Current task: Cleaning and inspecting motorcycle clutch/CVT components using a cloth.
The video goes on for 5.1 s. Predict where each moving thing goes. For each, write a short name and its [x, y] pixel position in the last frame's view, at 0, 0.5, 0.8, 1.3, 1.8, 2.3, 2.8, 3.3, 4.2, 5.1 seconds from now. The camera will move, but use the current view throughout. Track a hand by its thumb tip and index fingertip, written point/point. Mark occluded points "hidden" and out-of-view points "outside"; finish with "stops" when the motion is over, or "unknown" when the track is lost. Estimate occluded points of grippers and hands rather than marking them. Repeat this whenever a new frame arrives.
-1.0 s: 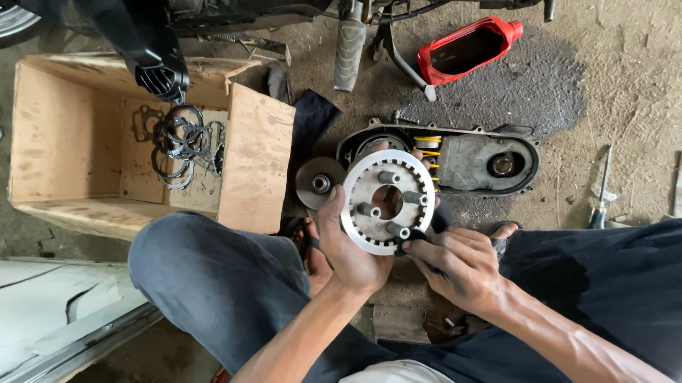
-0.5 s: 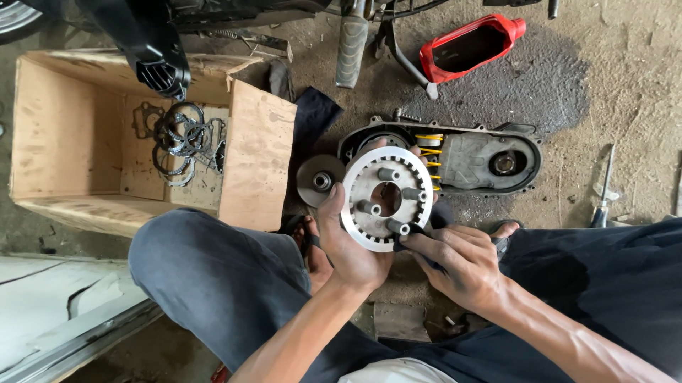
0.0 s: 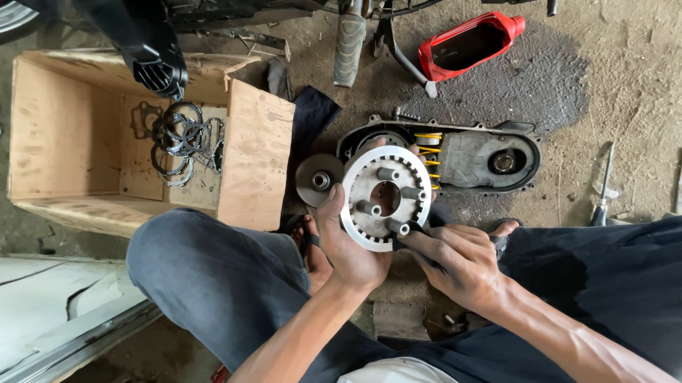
small black cloth: [413, 233] [414, 236] [414, 237] [456, 226] [438, 232] [441, 216] [444, 212] stops
left hand: [344, 190]/[386, 143] [345, 189]/[387, 145] [339, 171]/[380, 154] [329, 189]/[377, 146] [336, 186]/[369, 165] [337, 191]/[366, 162] [337, 190]/[370, 169] [337, 200]/[379, 162] [344, 191]/[363, 161] [344, 192]/[363, 168]
right hand: [415, 245]/[405, 240] [418, 247]/[409, 246] [414, 247]/[406, 244] [466, 218]/[470, 208] [416, 245]/[418, 240] [413, 249]/[405, 239] [417, 247]/[407, 238] [417, 245]/[408, 238] [420, 246]/[409, 238] [423, 247]/[415, 240]

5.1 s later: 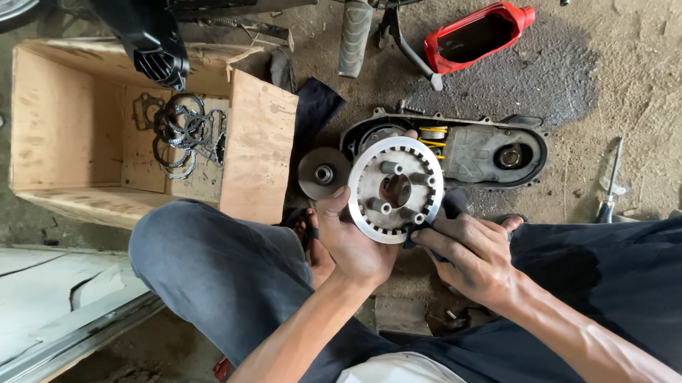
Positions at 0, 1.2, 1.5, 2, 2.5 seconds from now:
round silver clutch pressure plate: [395, 189] [366, 179] [387, 190] [386, 193] [381, 195]
small black cloth: [451, 206] [416, 220] [447, 225] [471, 199] [422, 219]
left hand: [346, 186]/[366, 161] [320, 176]/[363, 123] [338, 182]/[389, 139] [332, 174]/[366, 154] [338, 184]/[391, 137]
right hand: [426, 242]/[418, 235] [411, 233]/[397, 223] [401, 253]/[378, 228] [461, 191]/[468, 171] [420, 232]/[417, 213]

